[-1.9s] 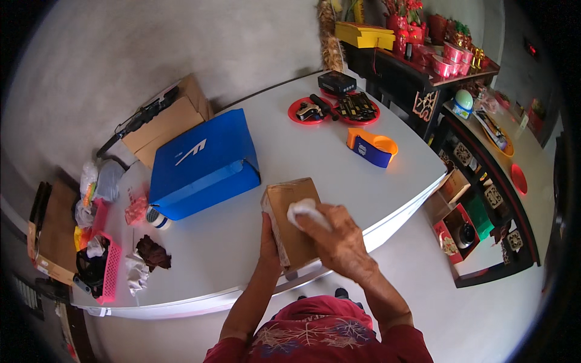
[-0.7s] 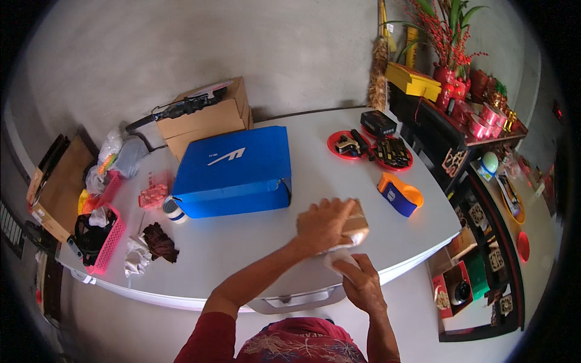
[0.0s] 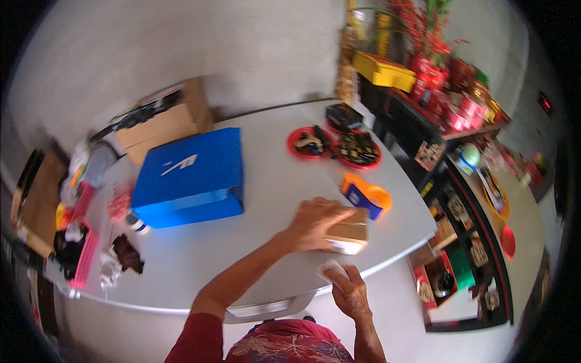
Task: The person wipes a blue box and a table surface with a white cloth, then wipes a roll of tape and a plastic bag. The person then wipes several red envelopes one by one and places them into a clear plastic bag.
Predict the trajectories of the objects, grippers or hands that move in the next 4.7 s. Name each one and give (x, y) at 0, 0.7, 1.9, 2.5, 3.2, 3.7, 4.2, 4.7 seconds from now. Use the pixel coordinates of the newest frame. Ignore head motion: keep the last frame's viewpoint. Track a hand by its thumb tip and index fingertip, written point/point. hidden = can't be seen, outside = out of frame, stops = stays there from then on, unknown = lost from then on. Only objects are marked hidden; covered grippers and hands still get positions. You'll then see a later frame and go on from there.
small brown cardboard box with label: (345, 231) (353, 219) stops
white wiping cloth: (330, 270) (302, 256) (283, 218) (283, 220) (170, 230) (207, 156) (150, 206) (185, 189)
blue shoebox: (191, 177) (191, 177) (198, 214) (204, 216) (204, 213) (201, 215) (192, 217) (201, 217)
left hand: (333, 249)/(353, 211) (151, 200)/(126, 203) (168, 267)/(145, 251) (140, 261)/(142, 257) (164, 246)/(154, 230) (167, 251)/(157, 234) (168, 250)/(125, 227) (171, 249)/(139, 222)
right hand: (338, 283)/(329, 273) (303, 254)/(298, 241) (281, 222)/(286, 213) (275, 229)/(288, 216) (180, 242)/(168, 232) (211, 170)/(205, 158) (147, 201)/(144, 192) (185, 191)/(181, 176)

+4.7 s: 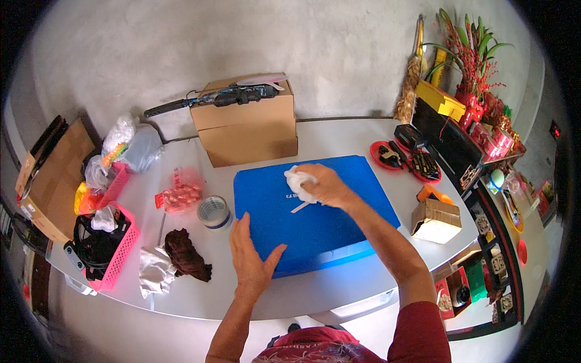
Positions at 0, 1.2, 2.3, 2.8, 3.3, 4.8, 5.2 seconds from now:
white wiping cloth: (300, 183) (370, 223) (366, 262) (250, 305) (275, 264) (400, 217) (390, 231)
blue shoebox: (314, 213) (325, 212) (322, 223) (316, 224) (305, 222) (310, 215) (318, 217)
left hand: (282, 247)/(246, 216) (278, 248)/(257, 226) (282, 261)/(267, 228) (276, 254)/(266, 224) (238, 237)/(240, 215) (264, 263)/(252, 246) (247, 261)/(243, 244)
right hand: (301, 185)/(296, 169) (372, 240)/(371, 220) (364, 264)/(375, 256) (252, 306)/(252, 285) (282, 280)/(273, 264) (388, 206)/(389, 210) (382, 213)/(375, 216)

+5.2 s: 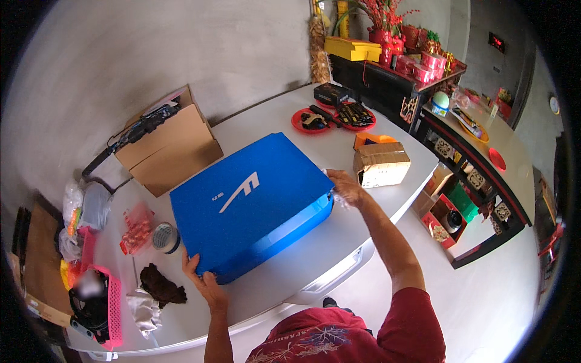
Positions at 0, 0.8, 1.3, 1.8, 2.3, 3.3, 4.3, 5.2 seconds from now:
white wiping cloth: (338, 192) (291, 201) (246, 211) (232, 195) (252, 149) (190, 234) (230, 248) (235, 275)
blue shoebox: (251, 206) (247, 204) (241, 206) (241, 206) (241, 206) (239, 206) (248, 209) (244, 212)
left hand: (206, 269)/(197, 255) (231, 258)/(211, 249) (238, 261)/(216, 251) (240, 261)/(218, 252) (244, 262)/(223, 252) (244, 264)/(207, 257) (214, 264)/(206, 254) (213, 268)/(208, 253)
right hand: (321, 179)/(317, 184) (294, 211)/(288, 200) (255, 222)/(244, 211) (243, 204)/(232, 191) (250, 158)/(249, 146) (203, 240)/(189, 233) (242, 261)/(233, 243) (247, 286)/(243, 269)

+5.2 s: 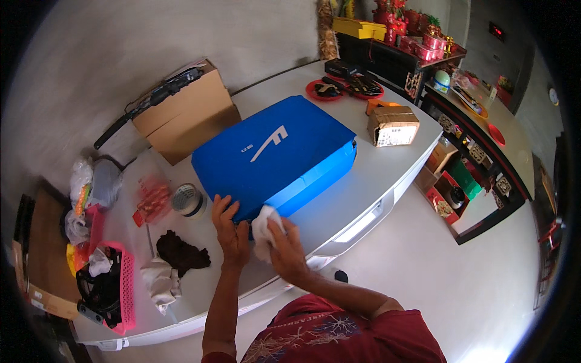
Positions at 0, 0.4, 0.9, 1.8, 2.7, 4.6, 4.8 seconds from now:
white wiping cloth: (265, 227) (263, 200) (299, 187) (359, 177) (311, 196) (315, 144) (276, 170)
blue shoebox: (275, 161) (272, 160) (273, 161) (286, 151) (293, 151) (283, 150) (279, 146)
left hand: (243, 221)/(238, 205) (238, 224)/(239, 207) (203, 156)/(192, 150) (249, 199)/(227, 172) (289, 205)/(280, 185) (289, 209)/(286, 186) (293, 207)/(289, 187)
right hand: (277, 240)/(274, 219) (269, 218)/(259, 198) (298, 204)/(298, 186) (355, 193)/(369, 166) (305, 207)/(319, 189) (326, 156)/(319, 142) (289, 177)/(273, 172)

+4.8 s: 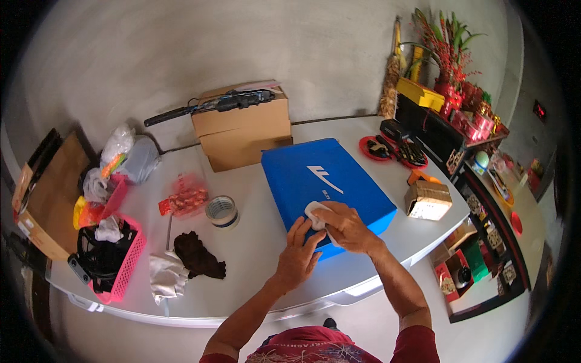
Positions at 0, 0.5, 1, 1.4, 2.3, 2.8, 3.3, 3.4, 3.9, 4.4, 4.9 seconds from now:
white wiping cloth: (317, 214) (309, 206) (302, 197) (296, 190) (368, 250) (342, 241) (390, 205) (385, 202) (368, 190) (352, 198) (365, 231)
blue shoebox: (327, 193) (316, 187) (311, 188) (318, 194) (325, 194) (331, 185) (329, 178) (329, 177) (329, 178) (322, 169) (338, 150)
left hand: (321, 252)/(325, 234) (327, 256)/(328, 238) (327, 256)/(327, 235) (323, 254)/(325, 236) (275, 231)/(284, 215) (261, 191)/(270, 176) (308, 218)/(269, 188) (311, 223)/(274, 192) (328, 244)/(298, 206) (332, 226)/(338, 200) (354, 189)/(358, 166)
right hand: (327, 224)/(314, 216) (276, 198)/(275, 198) (276, 217)/(279, 217) (301, 194)/(293, 195) (372, 239)/(373, 238) (343, 234)/(349, 222) (390, 202)/(397, 191) (392, 193)/(395, 184) (372, 184)/(381, 171) (356, 190)/(357, 175) (370, 226)/(367, 209)

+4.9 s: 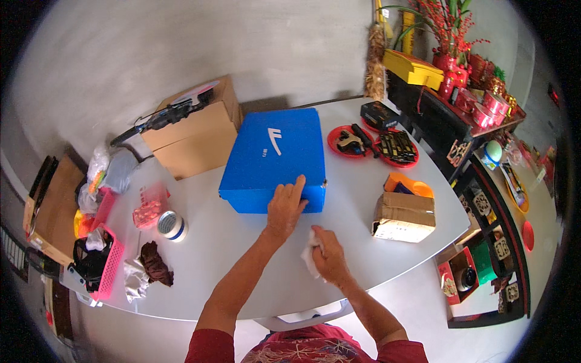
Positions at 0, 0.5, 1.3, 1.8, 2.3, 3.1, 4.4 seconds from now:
small brown cardboard box with label: (404, 217) (404, 217) (387, 221) (351, 240) (326, 234) (304, 281) (269, 126)
white wiping cloth: (312, 253) (351, 271) (381, 255) (328, 245) (354, 224) (334, 260) (337, 260)
blue shoebox: (275, 159) (293, 144) stops
left hand: (303, 202)/(302, 177) (327, 168)/(320, 142) (373, 244)/(358, 205) (332, 270)/(322, 243) (324, 260)/(298, 228) (278, 288)/(289, 258) (263, 133)/(238, 116)
right hand: (320, 247)/(316, 227) (351, 276)/(351, 261) (383, 259)/(383, 248) (329, 256)/(324, 241) (359, 234)/(362, 215) (344, 268)/(335, 256) (341, 267)/(340, 255)

